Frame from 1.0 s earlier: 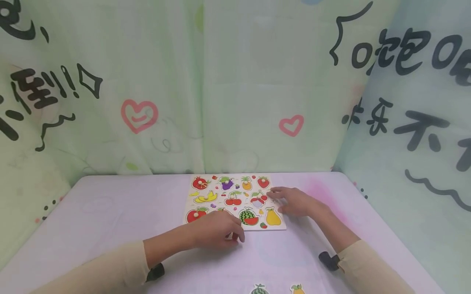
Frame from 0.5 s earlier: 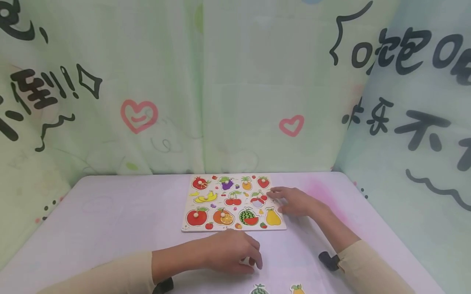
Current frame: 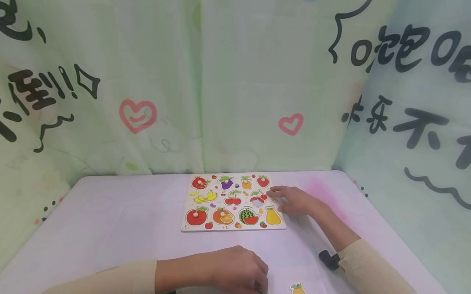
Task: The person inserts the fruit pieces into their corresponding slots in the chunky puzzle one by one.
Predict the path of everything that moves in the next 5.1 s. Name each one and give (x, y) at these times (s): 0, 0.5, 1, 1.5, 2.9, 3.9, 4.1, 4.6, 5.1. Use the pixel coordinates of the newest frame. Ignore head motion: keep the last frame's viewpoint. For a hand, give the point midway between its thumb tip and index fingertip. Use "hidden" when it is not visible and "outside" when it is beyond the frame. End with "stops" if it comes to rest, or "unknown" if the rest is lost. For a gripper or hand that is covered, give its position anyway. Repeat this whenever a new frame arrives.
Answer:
watermelon puzzle piece: hidden hidden hidden (257, 272) (250, 217) stops
left hand: (268, 291) outside outside (263, 266) (256, 216) (256, 215) (255, 216) (257, 217) (266, 228)

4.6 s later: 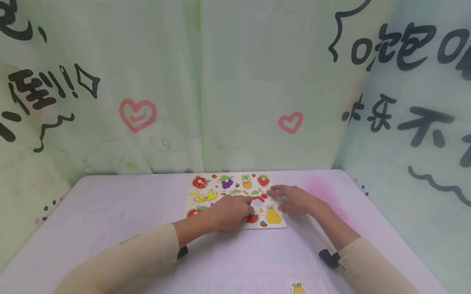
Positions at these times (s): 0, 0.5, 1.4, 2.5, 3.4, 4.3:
yellow pear puzzle piece: (298, 290) (298, 290) (298, 290) hidden (272, 234) (273, 217)
left hand: (257, 217) (266, 228) (302, 282) outside (278, 231) (279, 214)

